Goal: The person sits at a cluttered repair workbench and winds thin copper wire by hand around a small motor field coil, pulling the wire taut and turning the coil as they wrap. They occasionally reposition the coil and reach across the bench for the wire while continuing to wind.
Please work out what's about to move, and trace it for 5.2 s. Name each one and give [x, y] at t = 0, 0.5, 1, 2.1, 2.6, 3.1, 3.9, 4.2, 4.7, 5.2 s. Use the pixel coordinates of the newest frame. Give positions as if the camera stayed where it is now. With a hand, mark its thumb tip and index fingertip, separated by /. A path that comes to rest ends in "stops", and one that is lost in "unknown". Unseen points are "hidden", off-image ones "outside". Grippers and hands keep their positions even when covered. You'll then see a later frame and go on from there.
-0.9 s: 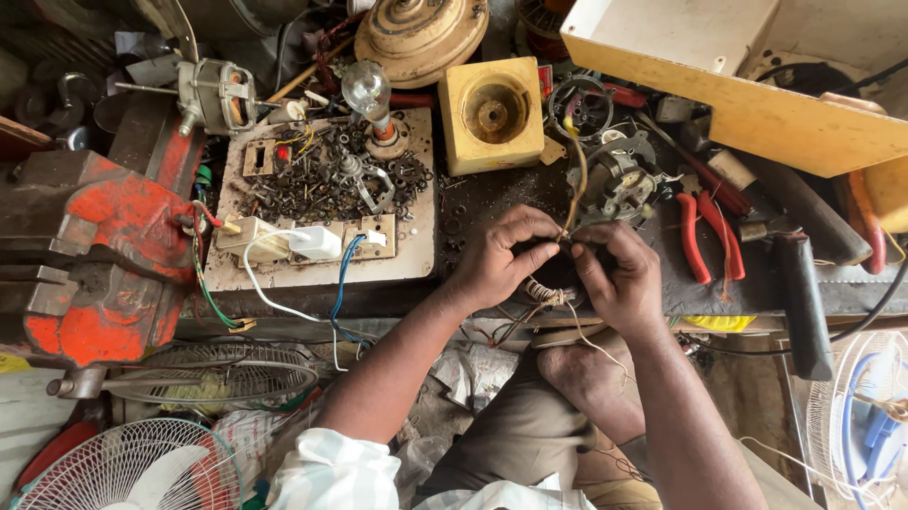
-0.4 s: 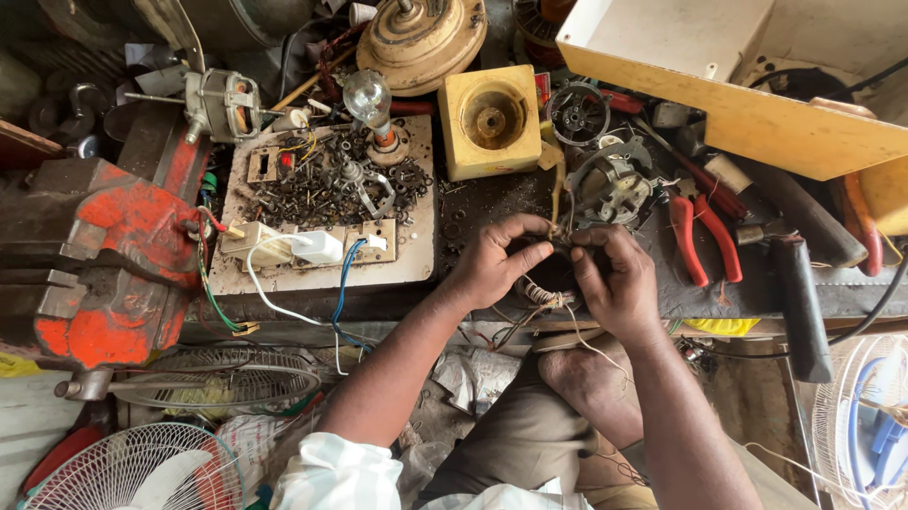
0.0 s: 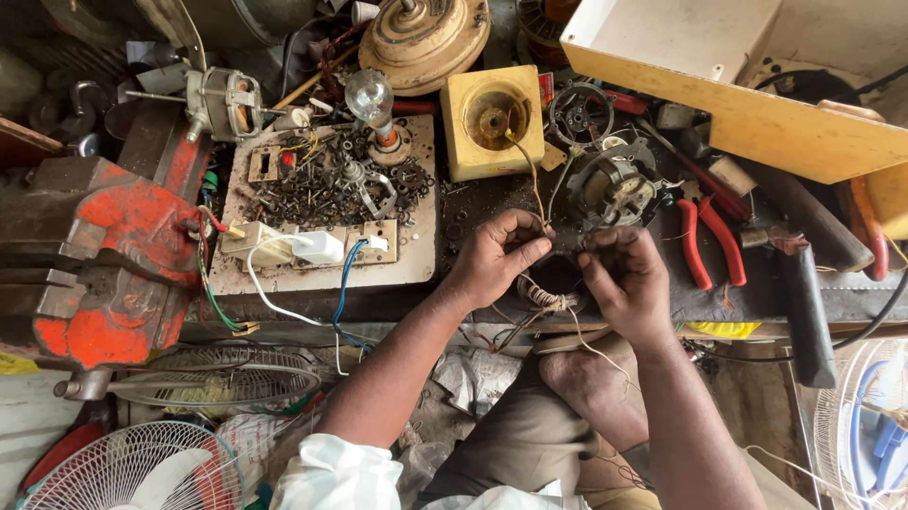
yellow lead wire with red tip: [533, 173] [588, 181] [594, 176] [569, 172] [648, 219] [625, 191] [615, 185] stops
left hand: [547, 247]/[548, 235] [556, 256]/[564, 237] [559, 255]/[559, 233] [555, 247]/[552, 225] [556, 254]/[569, 237] [556, 252]/[568, 231] [552, 249]/[556, 218] [550, 249]/[554, 220] [550, 249]/[554, 220] [560, 249]/[562, 221]
right hand: [584, 257]/[599, 240] [580, 258]/[578, 243] [581, 259]/[587, 244] [584, 258]/[584, 240] [583, 257]/[585, 248] [581, 258]/[581, 245] [577, 260]/[576, 242] [580, 260]/[579, 248] [599, 250]/[595, 233] [574, 261]/[581, 246]

